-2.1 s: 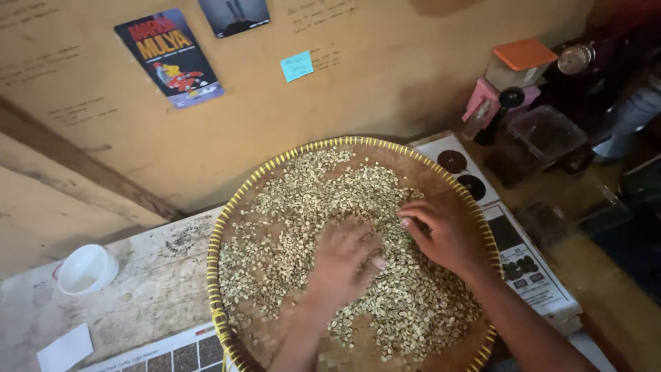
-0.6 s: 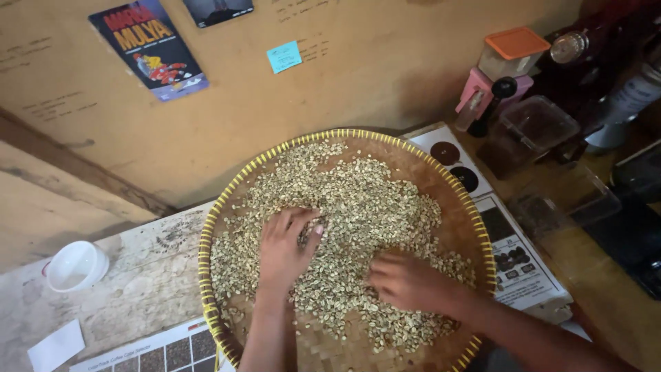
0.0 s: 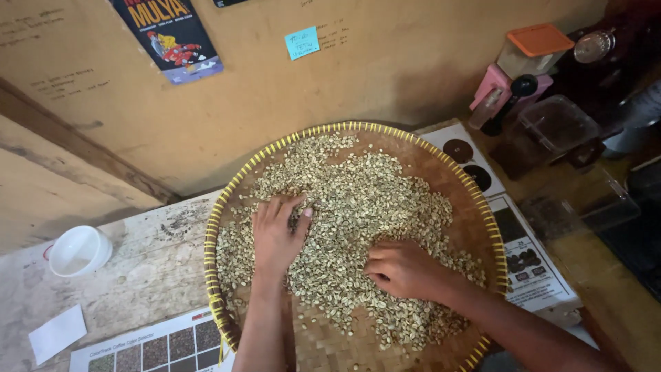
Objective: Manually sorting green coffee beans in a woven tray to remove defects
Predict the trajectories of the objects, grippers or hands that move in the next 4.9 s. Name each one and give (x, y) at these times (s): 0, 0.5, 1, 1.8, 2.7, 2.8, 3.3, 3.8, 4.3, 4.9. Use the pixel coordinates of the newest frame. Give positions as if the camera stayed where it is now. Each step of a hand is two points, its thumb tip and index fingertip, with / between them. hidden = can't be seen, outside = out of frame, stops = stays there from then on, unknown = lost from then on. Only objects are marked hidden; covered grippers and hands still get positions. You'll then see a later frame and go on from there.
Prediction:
pile of green coffee beans: (346, 232) (346, 232) (346, 232) (346, 232) (346, 232) (346, 232) (349, 227) (350, 225) (351, 222) (364, 213)
left hand: (308, 212)/(304, 198) (306, 210)/(302, 197) (303, 207)/(301, 194) (302, 207)/(298, 194) (302, 211)/(299, 199) (301, 210)/(297, 197) (289, 208)/(287, 196) (271, 202)/(265, 190) (263, 201)/(257, 189) (253, 203)/(246, 191)
right hand: (371, 273)/(375, 276) (373, 276)/(376, 276) (381, 263)/(378, 267) (352, 259)/(349, 256) (572, 173)/(575, 197) (569, 176)/(568, 198) (372, 331)/(348, 313) (312, 365)/(288, 341) (320, 289)/(298, 272) (277, 240)/(286, 227)

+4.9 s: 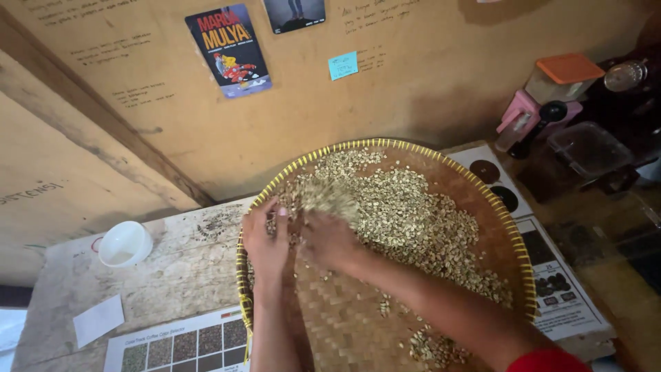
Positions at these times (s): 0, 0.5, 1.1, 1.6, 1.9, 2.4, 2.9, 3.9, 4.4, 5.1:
pile of green coffee beans: (387, 225) (372, 232) (374, 240) (372, 242) stops
left hand: (283, 208)/(278, 197) (343, 219)/(341, 205) (352, 240)/(354, 226) (399, 282)/(412, 264) (359, 244)/(361, 229) (340, 226)/(340, 216) (334, 219)/(335, 208) (333, 213)/(332, 202) stops
right hand: (303, 245)/(311, 234) (373, 286)/(372, 273) (421, 244)/(422, 223) (448, 246)/(442, 233) (430, 292)/(426, 262) (420, 238)/(415, 220) (384, 230)/(384, 230) (387, 227)/(388, 221) (372, 217)/(376, 219) (378, 205)/(381, 216)

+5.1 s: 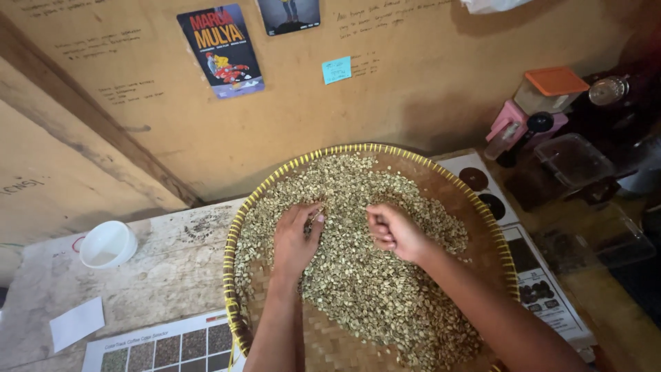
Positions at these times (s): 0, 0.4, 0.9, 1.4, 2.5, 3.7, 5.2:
left hand: (322, 216)/(321, 204) (323, 218)/(321, 207) (321, 216)/(321, 205) (323, 216)/(322, 203) (315, 219)/(315, 209) (298, 212)/(296, 199) (356, 233)/(354, 217)
right hand: (369, 211)/(371, 223) (360, 229)/(359, 228) (354, 227)/(354, 227) (388, 222)/(385, 235) outside/(380, 342) unknown

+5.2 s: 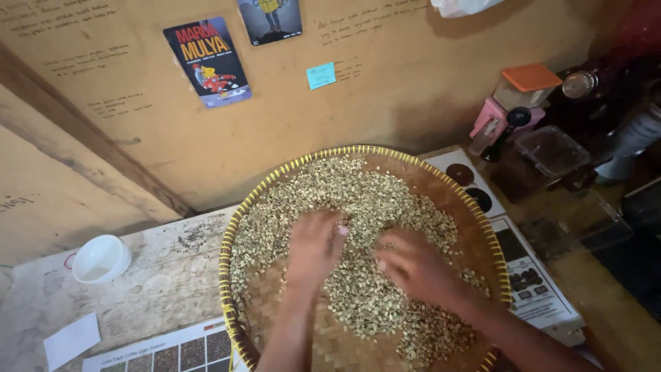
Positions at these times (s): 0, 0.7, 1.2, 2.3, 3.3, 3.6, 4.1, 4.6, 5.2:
pile of green coffee beans: (356, 243) (361, 244) (353, 244) (357, 249) (356, 256) (352, 256) (358, 256) (354, 255) (353, 255)
left hand: (348, 229)/(345, 214) (331, 231)/(332, 216) (294, 214)/(290, 201) (318, 221)/(313, 203) (318, 222)/(312, 207) stops
right hand: (381, 265)/(375, 255) (378, 264)/(369, 253) (357, 197)/(354, 179) (370, 290)/(360, 279) (406, 315)/(398, 306) (428, 297)/(425, 283) (410, 326)/(397, 300) (430, 306)/(417, 287) (449, 238)/(446, 233)

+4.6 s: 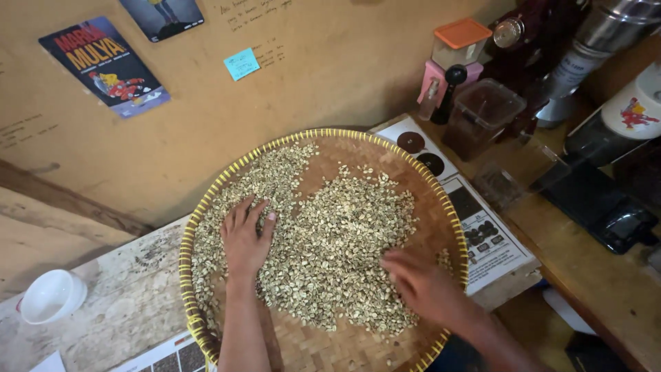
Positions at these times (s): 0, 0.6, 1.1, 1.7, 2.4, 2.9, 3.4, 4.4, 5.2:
left hand: (273, 215)/(267, 201) (274, 215)/(269, 202) (272, 213)/(267, 200) (271, 213)/(266, 200) (262, 209)/(258, 196) (227, 210)/(219, 198) (238, 211)/(225, 199) (250, 210)/(236, 200) (255, 214)/(258, 199)
right hand: (394, 275)/(380, 259) (407, 206)/(404, 201) (367, 281)/(363, 275) (348, 271)/(340, 273) (329, 257)/(317, 253) (326, 279)/(309, 273) (310, 279)/(303, 273) (331, 213)/(325, 212) outside/(272, 351)

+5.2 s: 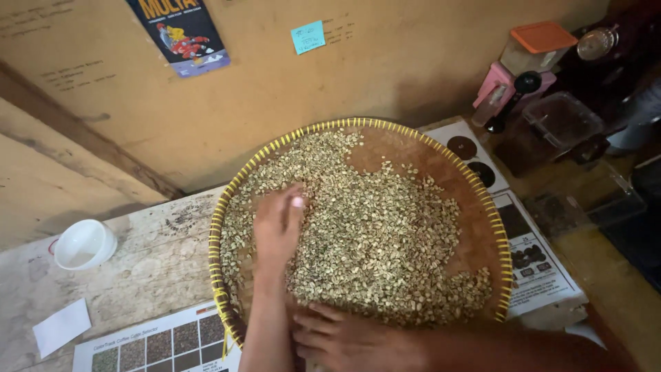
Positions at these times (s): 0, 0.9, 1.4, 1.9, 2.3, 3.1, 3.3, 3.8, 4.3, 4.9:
pile of green coffee beans: (356, 229) (359, 213) (366, 226) (356, 231) (355, 227) (348, 229) (353, 224) stops
left hand: (297, 201)/(301, 186) (199, 211)/(206, 191) (224, 201)/(230, 186) (279, 195)/(276, 185) (354, 234)/(357, 218) (244, 199)/(266, 182) (248, 200)/(271, 181) (250, 198)/(271, 179) stops
right hand: (311, 370)/(295, 342) (268, 295)/(238, 272) (286, 210)/(293, 182) (362, 249)/(352, 235) (351, 273)/(351, 264) (317, 266)/(317, 263) (324, 251)/(333, 255) (309, 244)/(313, 243) (323, 248)/(327, 249) (305, 244)/(311, 242)

